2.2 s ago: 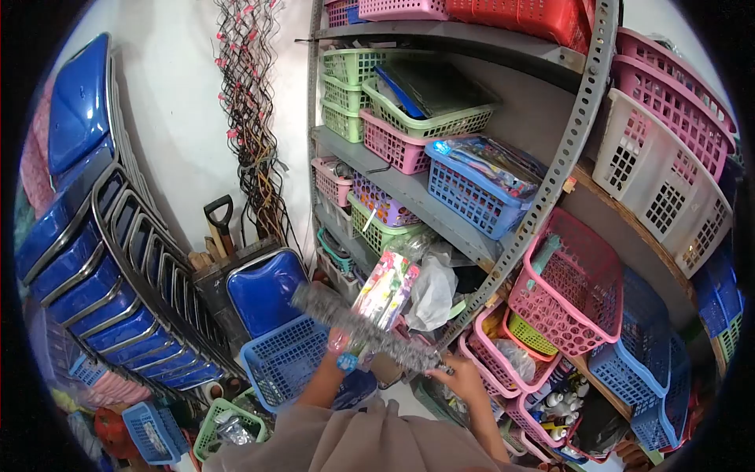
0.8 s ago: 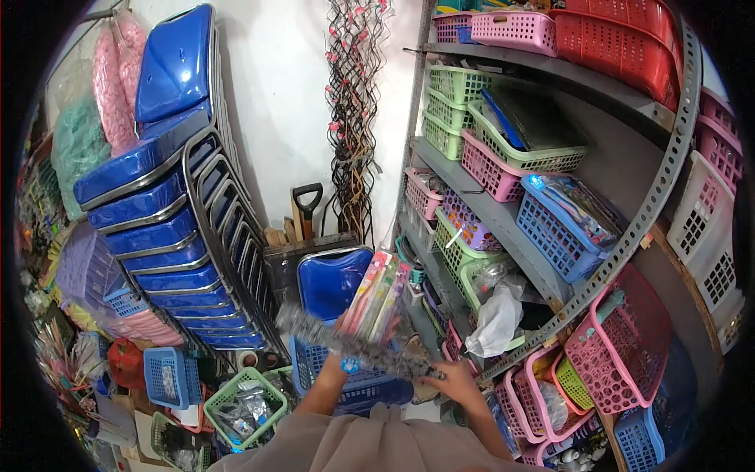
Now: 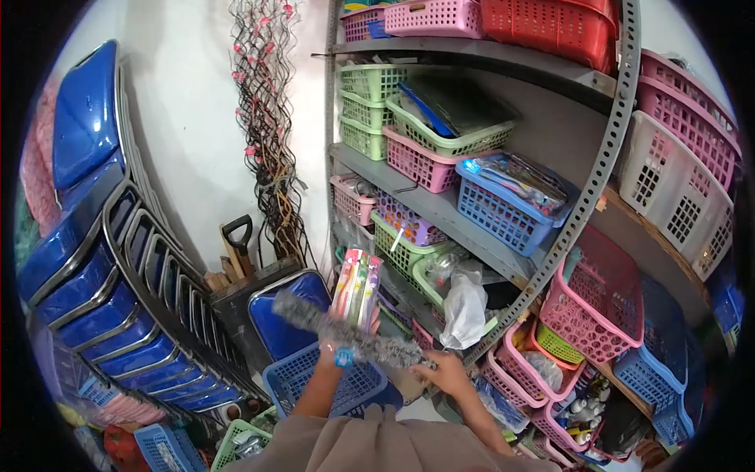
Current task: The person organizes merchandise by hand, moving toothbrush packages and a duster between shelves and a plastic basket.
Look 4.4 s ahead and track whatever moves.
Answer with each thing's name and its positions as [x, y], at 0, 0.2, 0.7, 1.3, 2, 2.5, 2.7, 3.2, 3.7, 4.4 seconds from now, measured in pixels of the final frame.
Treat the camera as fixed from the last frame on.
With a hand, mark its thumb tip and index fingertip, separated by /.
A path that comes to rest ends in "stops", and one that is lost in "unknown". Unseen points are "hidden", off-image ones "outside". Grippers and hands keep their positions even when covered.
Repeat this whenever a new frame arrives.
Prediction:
gray fluffy duster: [352, 337] [350, 344] [413, 315] [442, 313] [406, 314] [408, 320] [401, 324] [419, 316] [380, 353] [366, 353]
pack of colorful toothbrushes: [354, 302] [363, 303] [382, 319] [392, 328] [387, 340] [392, 336] [392, 336] [393, 340] [372, 327] [369, 319]
left hand: [331, 308]/[358, 294] [343, 302]/[371, 293] [367, 307]/[390, 305] [385, 326]/[391, 325] [382, 343]/[385, 330] [383, 343]/[388, 327] [380, 345]/[387, 328] [382, 349]/[388, 330] [335, 318]/[370, 317] [328, 308]/[375, 303]
right hand: [413, 368]/[424, 358] [417, 374]/[427, 361] [440, 369]/[455, 361] [456, 373]/[461, 372] [453, 367]/[468, 355] [458, 369]/[472, 360] [457, 371]/[470, 364] [461, 375]/[476, 366] [443, 385]/[456, 371] [430, 383]/[442, 372]

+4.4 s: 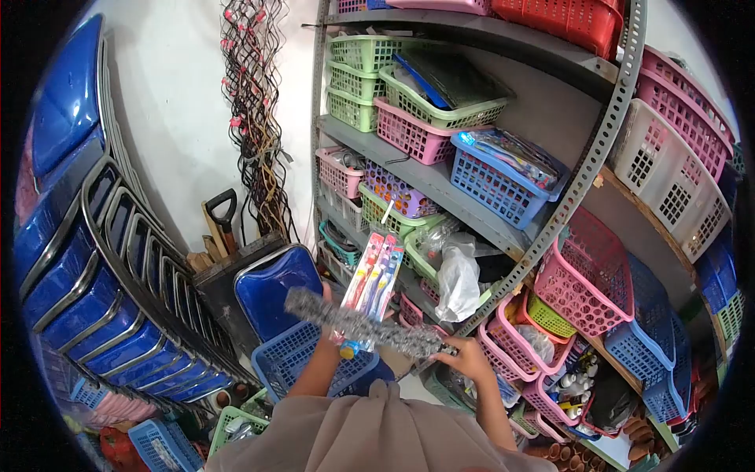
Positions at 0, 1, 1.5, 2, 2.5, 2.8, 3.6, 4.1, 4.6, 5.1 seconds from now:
gray fluffy duster: [368, 328] [383, 309] [398, 290] [355, 317] [348, 333] [331, 353] [343, 343] stops
pack of colorful toothbrushes: [368, 291] [408, 268] [402, 269] [377, 275] [299, 313] [297, 320] [410, 283] [499, 155] [514, 117] [504, 144]
left hand: [325, 282]/[373, 275] [366, 259]/[413, 260] [367, 260]/[407, 259] [345, 267]/[382, 258] [273, 314]/[299, 299] [273, 322]/[297, 307] [396, 296]/[400, 285] [459, 210]/[464, 197] [493, 187]/[495, 156] [491, 189]/[495, 157]
right hand: [432, 356]/[443, 345] [444, 352]/[456, 339] [445, 350]/[456, 341] [422, 350]/[438, 342] [385, 349]/[393, 339] [359, 358]/[359, 343] [413, 306]/[417, 289] [506, 185]/[517, 168] [531, 133]/[533, 125] [508, 131]/[520, 134]

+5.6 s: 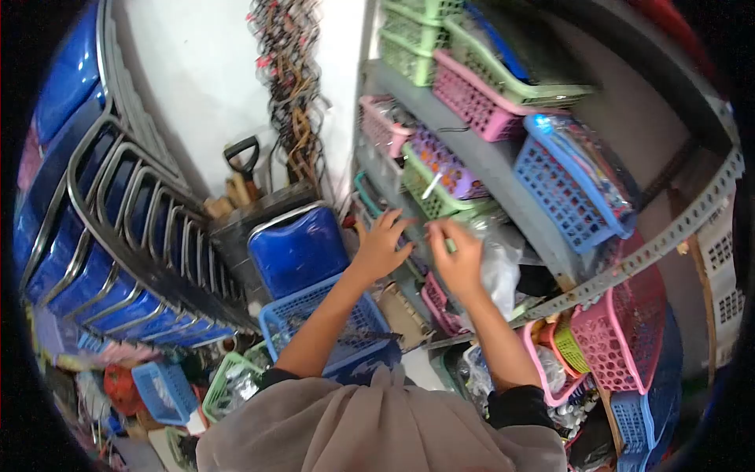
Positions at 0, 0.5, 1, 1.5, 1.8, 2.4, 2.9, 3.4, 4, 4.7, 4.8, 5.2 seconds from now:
gray fluffy duster: [341, 335] [329, 327] [339, 309] [484, 353] [540, 419] outside hidden hidden hidden hidden hidden hidden
left hand: [412, 249]/[410, 223] [336, 335]/[334, 329] [346, 319]/[337, 315] [475, 369]/[469, 366] [518, 428]/[523, 422] outside unknown
right hand: [434, 232]/[435, 229] [367, 334]/[371, 331] [387, 341]/[394, 329] [467, 403]/[484, 396] [492, 454]/[507, 449] outside unknown

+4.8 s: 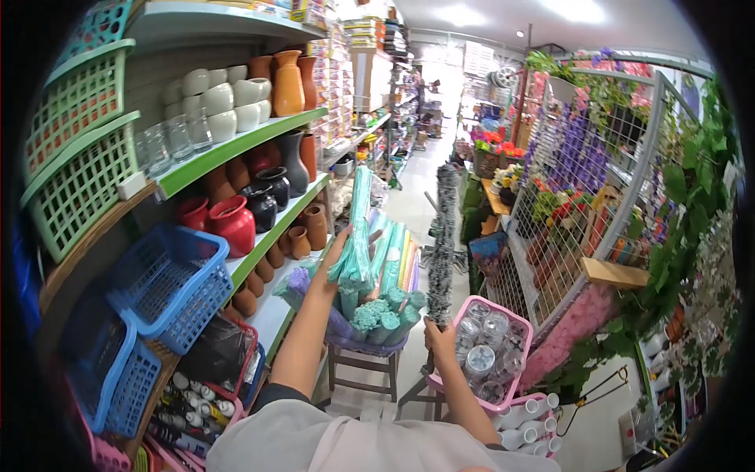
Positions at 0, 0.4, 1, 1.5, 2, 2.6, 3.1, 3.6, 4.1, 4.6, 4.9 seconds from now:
gray fluffy duster: [444, 248] [400, 261] [278, 299] [268, 310] [282, 383] [309, 389] [315, 383] [309, 419] [340, 370] [312, 413] [307, 404]
wrapped bundle of teal sticks: [357, 231] [318, 299] [279, 351] [269, 364] [250, 365] [287, 370] [290, 375] [302, 365] [293, 384] [299, 367] [281, 362]
left hand: [351, 225]/[367, 228] [301, 304]/[334, 308] [307, 391]/[275, 339] [282, 412]/[288, 379] [249, 393]/[270, 389] [273, 398]/[294, 397] [278, 412]/[298, 402] [279, 405]/[296, 393] [288, 423]/[292, 388] [297, 423]/[287, 382] [288, 414]/[278, 378]
right hand: [423, 319]/[430, 322] [391, 347]/[402, 346] [308, 398]/[318, 363] [301, 406]/[307, 390] [340, 437]/[349, 419] [371, 422]/[384, 412] [373, 435]/[392, 427] [374, 444]/[388, 432] [386, 434]/[402, 427] [379, 437]/[393, 427] [370, 440]/[383, 430]

